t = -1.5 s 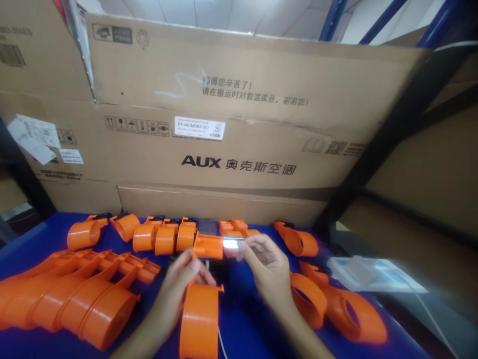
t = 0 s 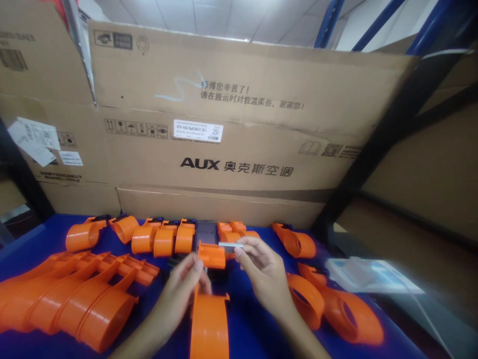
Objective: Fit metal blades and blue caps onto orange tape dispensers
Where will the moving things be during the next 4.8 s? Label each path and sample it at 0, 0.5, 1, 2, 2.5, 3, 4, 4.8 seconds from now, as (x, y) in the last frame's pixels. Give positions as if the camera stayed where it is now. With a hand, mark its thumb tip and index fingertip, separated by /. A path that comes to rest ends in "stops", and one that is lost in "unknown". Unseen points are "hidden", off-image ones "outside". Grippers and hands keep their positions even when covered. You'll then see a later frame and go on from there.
orange tape dispenser: (210, 309) (211, 308) (210, 310) (196, 306) (189, 305) (209, 316) (212, 321) (190, 312)
metal blade: (230, 244) (229, 247) (224, 246) (210, 241) (204, 238) (210, 248) (215, 255) (200, 241)
black plastic blade guard: hidden hidden hidden (216, 270) (219, 272) (223, 256) (219, 263) (199, 248)
right hand: (235, 247)/(238, 244) (243, 243)/(242, 247) (238, 252)/(235, 254) (228, 273)/(222, 273) (229, 276)/(226, 274) (233, 263)/(231, 251) (231, 270)/(223, 252) (230, 315)/(224, 296)

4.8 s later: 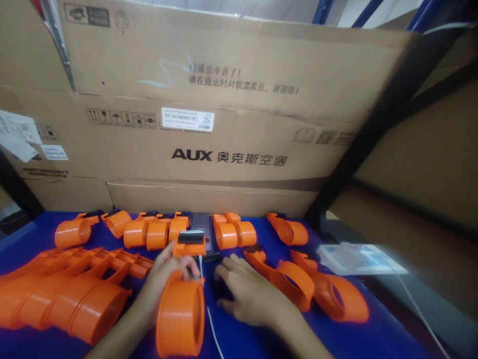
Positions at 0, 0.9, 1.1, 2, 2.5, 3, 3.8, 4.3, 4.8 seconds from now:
orange tape dispenser: (181, 301) (191, 308) (191, 309) (194, 309) (197, 312) (191, 314) (183, 319) (160, 296) hidden
metal blade: (192, 232) (197, 243) (197, 243) (198, 244) (201, 249) hidden hidden hidden hidden
black plastic blade guard: (191, 239) (196, 251) (197, 251) (198, 252) (201, 256) (200, 254) hidden hidden hidden
small blue cap: hidden (233, 251) (228, 257) (221, 267) (216, 263) (215, 259) (195, 266) (142, 237) hidden
translucent blue plastic plate: hidden hidden hidden hidden hidden hidden hidden (204, 323) (224, 293)
left hand: (192, 256)/(192, 256) (198, 256)/(199, 254) (199, 255)/(201, 254) (200, 258)/(202, 256) (204, 263)/(205, 255) (204, 262)/(203, 239) (197, 267)/(207, 244) (142, 235)/(169, 225) unknown
right hand: (223, 302)/(218, 284) (228, 248)/(219, 235) (222, 254)/(212, 235) (219, 266)/(221, 270) (218, 272)/(222, 279) (229, 249)/(221, 240) (214, 256)/(212, 256) (203, 304)/(195, 298) (222, 245)/(228, 246)

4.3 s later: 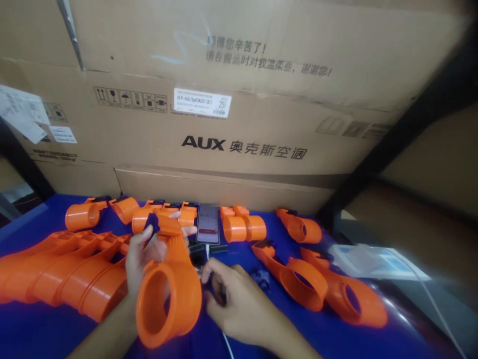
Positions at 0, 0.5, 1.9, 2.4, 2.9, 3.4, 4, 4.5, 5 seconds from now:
orange tape dispenser: (170, 284) hidden hidden (226, 269) (226, 266) (215, 247) (213, 246) (230, 298) (217, 246)
black plastic blade guard: hidden hidden hidden hidden hidden hidden hidden (188, 248) (182, 218)
small blue cap: (152, 224) hidden hidden (200, 256) (199, 259) hidden hidden hidden hidden
translucent blue plastic plate: (213, 314) (235, 287) (238, 250) (235, 247) (231, 248) (226, 262) (224, 262) (217, 250) (203, 230)
right hand: (212, 295)/(204, 289) (235, 239)/(240, 239) (243, 249)/(237, 231) (236, 259)/(230, 236) (234, 261)/(232, 227) (220, 275)/(222, 236) (220, 278)/(221, 239) (239, 247)/(223, 262) (229, 273)/(235, 236)

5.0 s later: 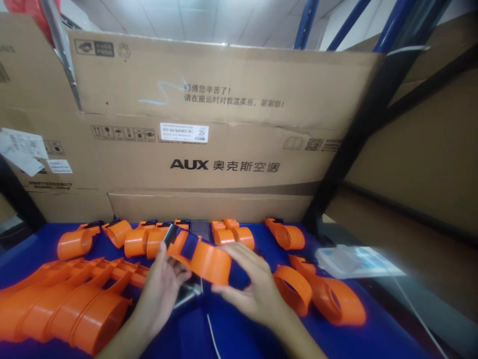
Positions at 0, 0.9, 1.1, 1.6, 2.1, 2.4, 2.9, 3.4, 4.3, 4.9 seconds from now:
orange tape dispenser: (200, 257) (274, 238) (270, 244) (274, 246) stops
orange tape dispenser: (241, 235) (241, 235) (241, 235) (242, 238) (249, 224) (207, 244) (166, 293) (160, 292) (184, 309) (188, 308)
metal blade: hidden hidden hidden hidden hidden hidden hidden (193, 291) (223, 249) (222, 247)
left hand: (169, 242)/(185, 241) (184, 250)/(182, 264) (183, 252)/(180, 267) (179, 248)/(178, 263) (182, 251)/(181, 262) (183, 249)/(188, 240) (165, 243)/(179, 261) (157, 243)/(172, 263) (189, 251)/(195, 274) (191, 254)/(197, 273)
right hand: (215, 284)/(219, 247) (271, 231)/(284, 240) (273, 229)/(285, 224) (241, 237)/(251, 231) (254, 223)/(263, 223) (233, 243)/(245, 247) (203, 273)/(199, 282) (197, 293)/(190, 297) (230, 243)/(231, 248) (227, 246)/(228, 247)

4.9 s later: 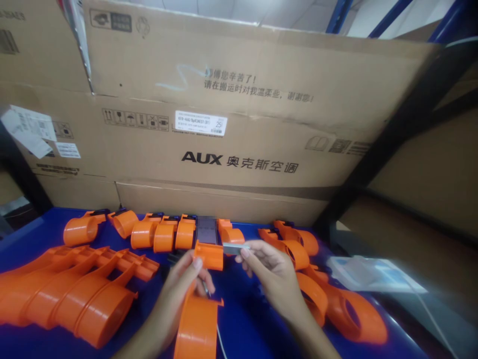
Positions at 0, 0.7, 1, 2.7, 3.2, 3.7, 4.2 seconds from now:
orange tape dispenser: (199, 311) (200, 308) (200, 307) (188, 303) (208, 313) (212, 318) (199, 317)
metal blade: (235, 248) (226, 245) (226, 246) (200, 237) (210, 246) (215, 250) (211, 247)
black plastic blade guard: hidden hidden hidden (219, 276) (228, 254) (220, 257) (211, 254)
left hand: (203, 253)/(206, 273) (202, 252)/(203, 267) (202, 253)/(203, 266) (194, 247)/(197, 276) (209, 262)/(211, 267) (214, 268)/(215, 265) (207, 262)/(211, 273)
right hand: (241, 248)/(240, 249) (241, 247)/(241, 249) (241, 248)/(240, 252) (230, 277)/(225, 273) (234, 263)/(232, 248) (229, 266)/(224, 245) (245, 258)/(233, 250)

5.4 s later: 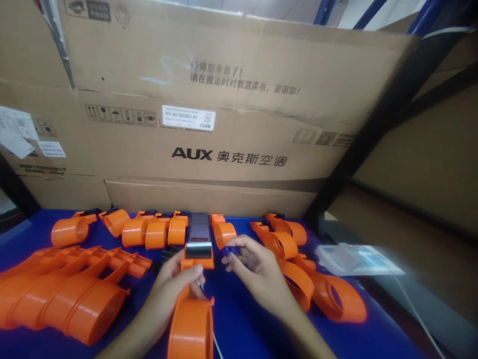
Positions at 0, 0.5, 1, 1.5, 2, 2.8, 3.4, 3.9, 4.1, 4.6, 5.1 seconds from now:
orange tape dispenser: (191, 312) (195, 311) (195, 310) (195, 311) (190, 318) (148, 301) (174, 310) (192, 312) (196, 309) (217, 275) (218, 273)
black plastic blade guard: (199, 252) (198, 253) (198, 253) (200, 255) (207, 261) hidden hidden hidden hidden hidden hidden
small blue cap: (229, 253) (218, 253) (216, 263) (214, 264) (220, 267) (141, 233) (166, 244) (185, 253) (185, 252) (197, 267) (199, 275)
translucent blue plastic plate: hidden hidden hidden hidden hidden (195, 326) (214, 296) (216, 279) (216, 273) (228, 261) (229, 261)
left hand: (203, 263)/(201, 261) (202, 260)/(203, 256) (202, 259)/(203, 253) (204, 262)/(205, 256) (214, 275)/(216, 250) (140, 234)/(171, 239) (164, 242)/(195, 241) (184, 247)/(205, 242) (186, 249)/(204, 242) (201, 267)/(198, 238) (201, 278)/(197, 239)
right hand: (229, 251)/(225, 246) (223, 254)/(216, 247) (219, 266)/(217, 269) (217, 272)/(218, 280) (223, 257)/(212, 241) (201, 280)/(202, 252) (226, 261)/(229, 261) (229, 244)/(219, 240) (223, 246)/(211, 239) (224, 267)/(221, 245) (220, 271)/(221, 237)

